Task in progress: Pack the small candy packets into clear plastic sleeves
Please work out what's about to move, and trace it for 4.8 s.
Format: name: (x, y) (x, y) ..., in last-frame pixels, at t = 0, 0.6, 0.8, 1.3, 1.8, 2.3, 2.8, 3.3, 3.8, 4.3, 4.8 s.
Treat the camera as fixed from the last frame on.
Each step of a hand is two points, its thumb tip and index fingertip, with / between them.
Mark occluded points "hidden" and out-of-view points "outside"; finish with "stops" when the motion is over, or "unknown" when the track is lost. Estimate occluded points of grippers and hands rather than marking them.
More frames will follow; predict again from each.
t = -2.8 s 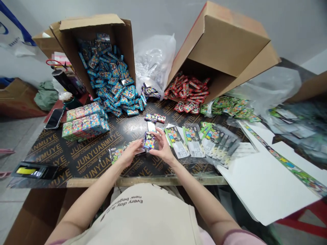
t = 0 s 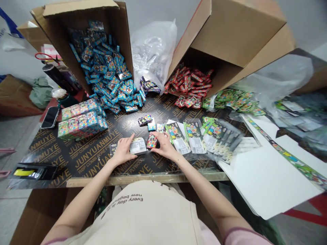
clear printed plastic sleeve: (129, 147) (128, 147) (127, 148) (122, 150) (127, 150) (124, 154) (126, 155) (127, 154) (127, 151) (125, 157) (128, 161)
blue candy packet: (152, 125) (152, 125) (150, 126) (144, 148) (150, 141) (135, 134) stops
purple candy packet: (145, 120) (145, 120) (144, 119) (134, 122) stops
green candy packet: hidden hidden hidden hidden hidden hidden hidden hidden (175, 109) (163, 118) (163, 118)
handful of green candy packets: hidden hidden hidden hidden hidden hidden hidden hidden (173, 119) (143, 119) (143, 119)
left hand: (135, 155)/(135, 134) (133, 156)/(132, 133) (136, 155)/(134, 136) (140, 141)/(141, 140) (132, 159)/(133, 139) (134, 160)/(144, 150) (135, 158)/(142, 149) (139, 157)/(144, 150) (140, 162)/(141, 142) (138, 162)/(131, 143) (139, 166)/(134, 146)
right hand: (151, 149)/(150, 133) (150, 133)/(151, 118) (150, 130)/(148, 114) (145, 153)/(139, 133) (149, 148)/(150, 131) (166, 119)/(168, 111) (228, 96)/(248, 98) unknown

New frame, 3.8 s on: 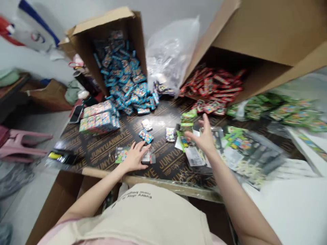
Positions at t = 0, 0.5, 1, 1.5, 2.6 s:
clear printed plastic sleeve: (134, 154) (131, 160) (133, 164) (133, 166) (163, 185)
green candy packet: (189, 116) (175, 125) stops
handful of green candy packets: (186, 126) (154, 123) stops
left hand: (146, 167)/(149, 147) (143, 168)/(138, 147) (143, 172)/(140, 151) (143, 178)/(142, 153) (167, 195)/(178, 174)
right hand: (185, 132)/(199, 119) (145, 160)/(147, 152) unknown

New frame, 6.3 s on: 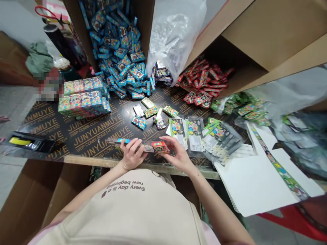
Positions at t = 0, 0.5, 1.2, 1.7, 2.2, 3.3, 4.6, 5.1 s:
clear printed plastic sleeve: (130, 144) (134, 147) (138, 145) (133, 140) (135, 137) hidden hidden (138, 149)
red candy packet: (159, 146) (157, 144) (163, 148) (169, 142) (160, 139) hidden hidden hidden
cardboard box of red candy: (240, 48) (240, 48) (240, 48) (240, 48) (240, 48) (258, 62) (233, 46) (233, 46)
plastic bag of green candy: (268, 99) (268, 99) (268, 99) (268, 99) (268, 99) (268, 99) hidden (310, 76)
left hand: (147, 150)/(146, 145) (148, 152)/(139, 137) (148, 158)/(146, 127) (145, 152)/(141, 122) (147, 148)/(143, 120) (211, 66)/(208, 69) unknown
right hand: (161, 152)/(161, 137) (158, 150)/(161, 137) (163, 156)/(162, 133) (165, 150)/(170, 134) (157, 154)/(165, 132) (269, 86)/(258, 93) unknown

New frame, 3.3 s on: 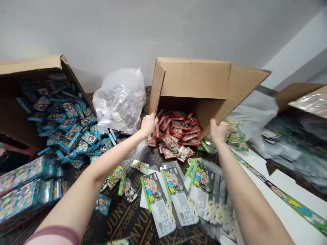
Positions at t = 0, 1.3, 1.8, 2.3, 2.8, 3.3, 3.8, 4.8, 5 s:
clear printed plastic sleeve: hidden hidden outside outside outside (89, 238) outside (100, 238) outside
green candy packet: (140, 166) (140, 166) (140, 166) (140, 166) (140, 166) (133, 165) outside (104, 214) hidden
cardboard box of red candy: (189, 105) (162, 101) stops
plastic bag of green candy: (245, 122) hidden (223, 123) (218, 128) (219, 143) stops

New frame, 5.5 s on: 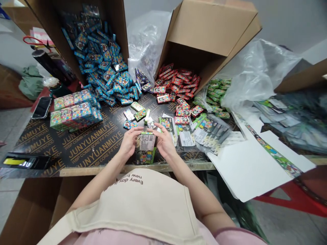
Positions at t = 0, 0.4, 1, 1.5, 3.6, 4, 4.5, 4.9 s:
clear printed plastic sleeve: (146, 148) (147, 148) (150, 153) (147, 143) (132, 134) (146, 147) (141, 144) (140, 144)
empty printed plastic sleeve: (168, 130) (168, 130) (168, 130) (168, 130) (168, 130) (164, 131) (164, 132) (181, 130)
left hand: (142, 131)/(143, 130) (146, 134)/(143, 133) (145, 147)/(150, 145) (141, 140)/(145, 140) (124, 133)/(126, 133) (137, 137)/(140, 138) (134, 128)/(134, 127) (133, 129)/(133, 129)
right hand: (153, 131)/(155, 125) (152, 133)/(152, 133) (157, 147)/(152, 146) (180, 136)/(185, 128) (188, 133)/(189, 125) (165, 127)/(166, 121) (164, 115)/(168, 114) (180, 116)/(183, 112)

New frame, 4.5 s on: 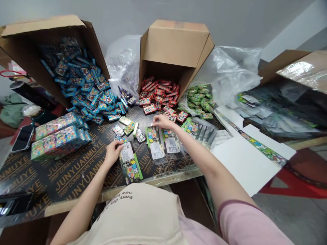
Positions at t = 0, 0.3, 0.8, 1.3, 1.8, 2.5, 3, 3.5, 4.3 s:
clear printed plastic sleeve: (130, 163) (129, 162) (129, 169) (129, 169) (129, 169) (129, 169) (129, 169) (127, 171) (115, 182)
white sticker sheet: (155, 137) (155, 137) (145, 129) (151, 157) (146, 174) (146, 175) (154, 168) stops
empty printed plastic sleeve: (155, 142) (170, 137) stops
left hand: (123, 145)/(123, 144) (123, 145)/(123, 144) (133, 140)/(130, 132) (150, 146)/(147, 151) (148, 153)/(144, 161) (151, 156)/(149, 160) (146, 147)/(146, 141) (127, 147)/(130, 145) (128, 152)/(124, 155)
right hand: (151, 126)/(155, 124) (166, 125)/(169, 120) (150, 122)/(155, 122) (156, 146)/(155, 134) (150, 154)/(147, 156) (154, 154)/(147, 146) (172, 139)/(172, 132) (148, 138)/(148, 125) (124, 149)/(126, 131)

